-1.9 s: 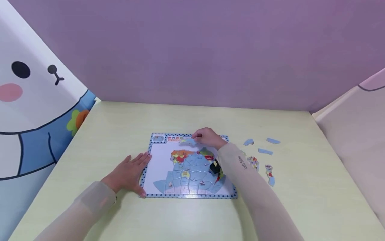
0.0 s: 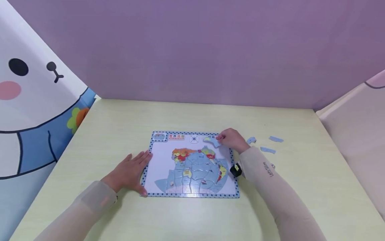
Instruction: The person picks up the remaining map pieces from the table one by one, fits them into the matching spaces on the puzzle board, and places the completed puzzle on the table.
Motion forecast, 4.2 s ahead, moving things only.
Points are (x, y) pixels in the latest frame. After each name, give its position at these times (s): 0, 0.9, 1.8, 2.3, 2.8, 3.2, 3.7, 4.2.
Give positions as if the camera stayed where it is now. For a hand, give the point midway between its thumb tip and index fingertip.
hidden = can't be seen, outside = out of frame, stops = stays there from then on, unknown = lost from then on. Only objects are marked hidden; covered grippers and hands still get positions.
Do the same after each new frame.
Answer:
curved blue puzzle piece with green patch: (212, 141) (213, 149) stops
right hand: (216, 141) (219, 154) (220, 152) (263, 138) (272, 152) (273, 153) (270, 152) (266, 150)

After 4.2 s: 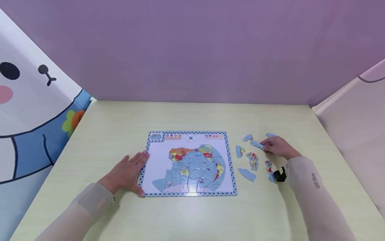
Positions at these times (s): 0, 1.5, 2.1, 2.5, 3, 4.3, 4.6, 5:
narrow blue strip puzzle piece: (257, 145) (228, 142) (214, 141) (201, 144) (195, 144) (187, 143) (189, 141) (196, 137)
right hand: (261, 147) (231, 142) (217, 141) (204, 143) (197, 144) (182, 146) (185, 142) (192, 139)

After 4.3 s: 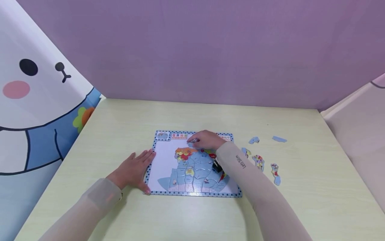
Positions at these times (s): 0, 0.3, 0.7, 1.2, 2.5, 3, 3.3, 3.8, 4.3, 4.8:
narrow blue strip puzzle piece: (192, 143) (195, 141) (202, 138) (207, 148) (200, 156) (201, 156) (204, 157) (201, 154) (205, 147) (221, 144)
right hand: (188, 145) (191, 142) (198, 139) (203, 147) (205, 159) (205, 161) (208, 162) (206, 153) (208, 146) (226, 141)

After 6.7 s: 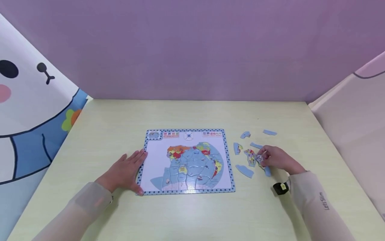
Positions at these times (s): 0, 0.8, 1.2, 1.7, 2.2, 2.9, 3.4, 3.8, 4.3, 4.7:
long multicolored puzzle piece with blue end: (263, 165) (204, 151) (187, 152) (172, 153) (164, 156) stops
right hand: (259, 161) (205, 144) (184, 145) (169, 145) (159, 149) (160, 152) (160, 152) (160, 152) (161, 153) (166, 145)

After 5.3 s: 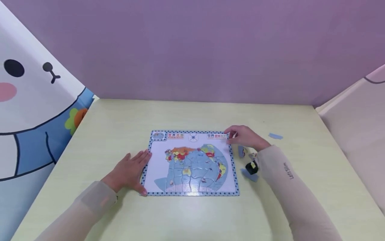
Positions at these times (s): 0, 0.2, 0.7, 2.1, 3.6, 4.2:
wide multicolored puzzle piece: (255, 161) (255, 161) (256, 160) (257, 160) (224, 153) (209, 149)
right hand: (223, 138) (237, 141) (253, 157) (254, 159) (222, 146) (208, 142)

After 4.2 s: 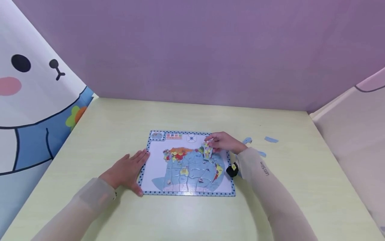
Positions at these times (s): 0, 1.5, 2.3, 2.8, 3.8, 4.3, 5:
wide multicolored puzzle piece: (207, 150) (173, 152) (162, 159) (159, 162) (166, 160) (170, 162) (171, 165)
right hand: (206, 143) (171, 146) (158, 152) (153, 156) (167, 155) (170, 156) (160, 163)

